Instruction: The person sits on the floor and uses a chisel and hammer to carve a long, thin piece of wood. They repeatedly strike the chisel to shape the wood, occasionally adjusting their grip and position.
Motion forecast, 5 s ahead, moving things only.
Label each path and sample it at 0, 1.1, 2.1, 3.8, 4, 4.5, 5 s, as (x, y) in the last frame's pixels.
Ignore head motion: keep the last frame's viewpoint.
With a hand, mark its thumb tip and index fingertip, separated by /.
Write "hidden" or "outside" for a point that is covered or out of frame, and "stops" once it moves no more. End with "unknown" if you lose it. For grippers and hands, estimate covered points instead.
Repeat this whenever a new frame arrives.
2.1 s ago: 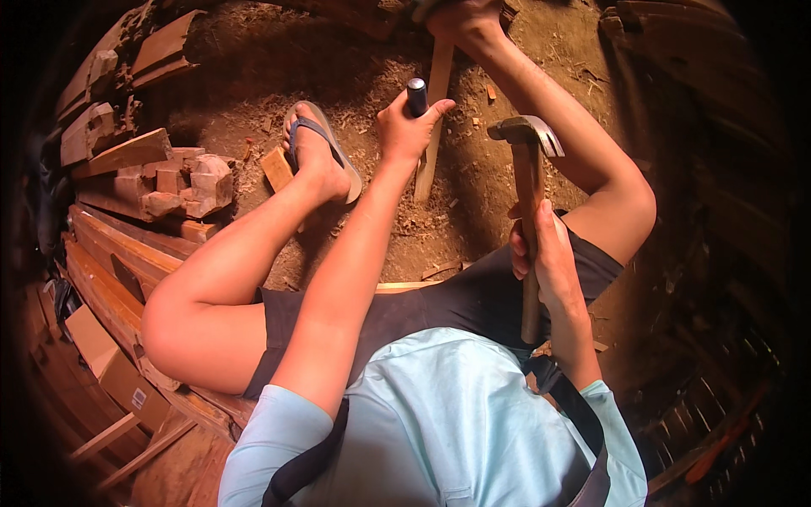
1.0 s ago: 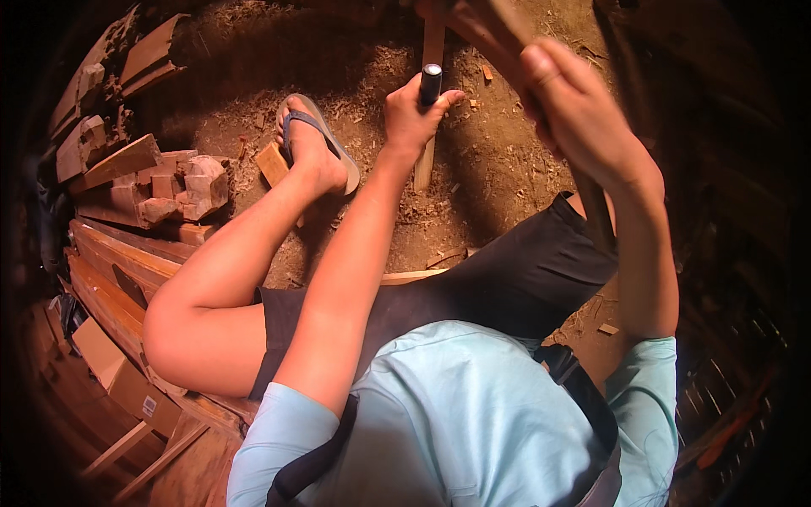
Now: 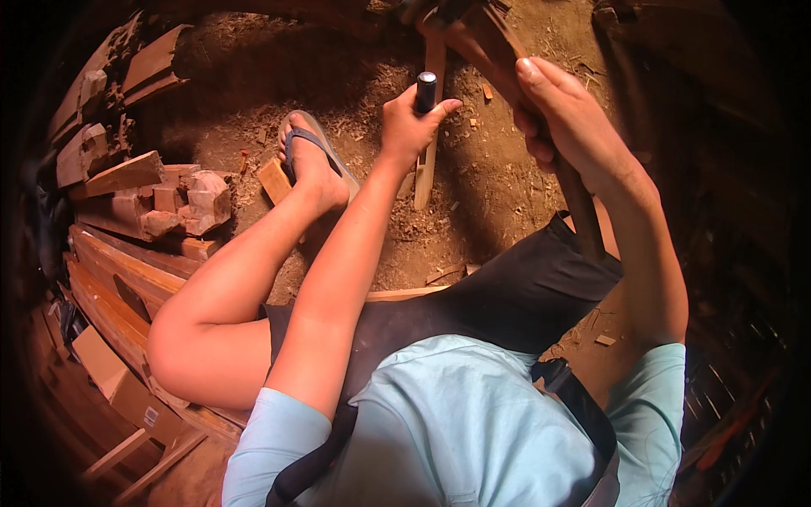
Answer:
claw hammer with wooden handle: (532, 101) (572, 81) (475, 68) (502, 97) (532, 60) (551, 87) (538, 226)
blue-handled chisel: (424, 101) (434, 114) (439, 107) (432, 118) (428, 109) (419, 106) (397, 126)
left hand: (458, 104)/(431, 110) (462, 112)/(441, 115) (463, 113)/(444, 109) (453, 107)/(437, 108) (451, 108)/(438, 104) (437, 100)/(427, 112) (415, 118)/(397, 122)
right hand: (518, 60)/(498, 76) (558, 67)/(545, 101) (506, 66)/(504, 89) (535, 84)/(534, 107) (547, 49)/(536, 71) (566, 97)/(554, 114) (482, 197)/(494, 187)

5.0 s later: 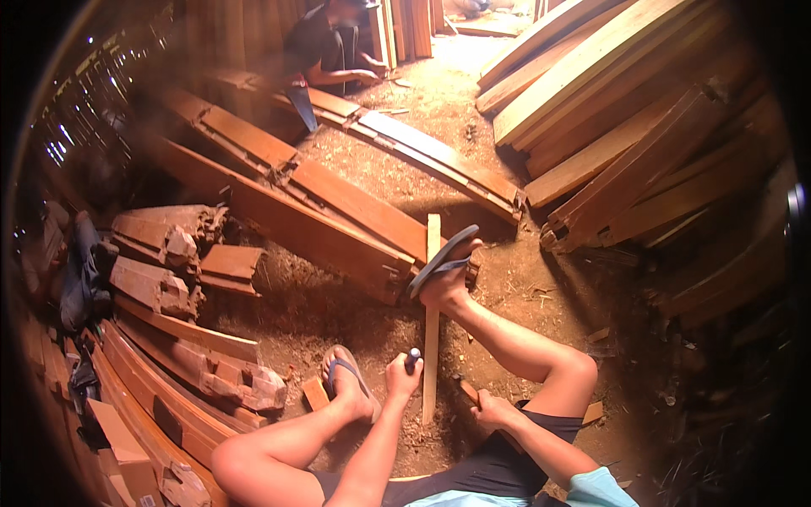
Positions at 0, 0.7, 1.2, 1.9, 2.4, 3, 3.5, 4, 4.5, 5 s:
claw hammer with wooden handle: (482, 404) (476, 421) (476, 421) (476, 421) (476, 421) (476, 421) (474, 423) (392, 395) (317, 360) hidden
blue-handled chisel: (411, 365) (448, 365) (489, 368) (478, 365) (475, 360) (485, 359) (501, 346) (631, 391) (566, 362) (544, 333)
left hand: (423, 359)/(410, 362) (469, 367)/(453, 374) (480, 384)/(491, 343) outside (388, 436)/(435, 459) (522, 470)/(512, 434) (503, 432)/(496, 432) (427, 397)/(418, 399) (367, 332)/(360, 341) (313, 205)/(289, 211)
right hand: (473, 408)/(483, 401) (457, 418)/(463, 382) (484, 371)/(481, 379) (478, 375)/(480, 386) (477, 372)/(477, 380) (484, 369)/(486, 380) (504, 361)/(504, 367) (621, 403)/(616, 410) (567, 396)/(575, 388) (546, 327)/(547, 309)

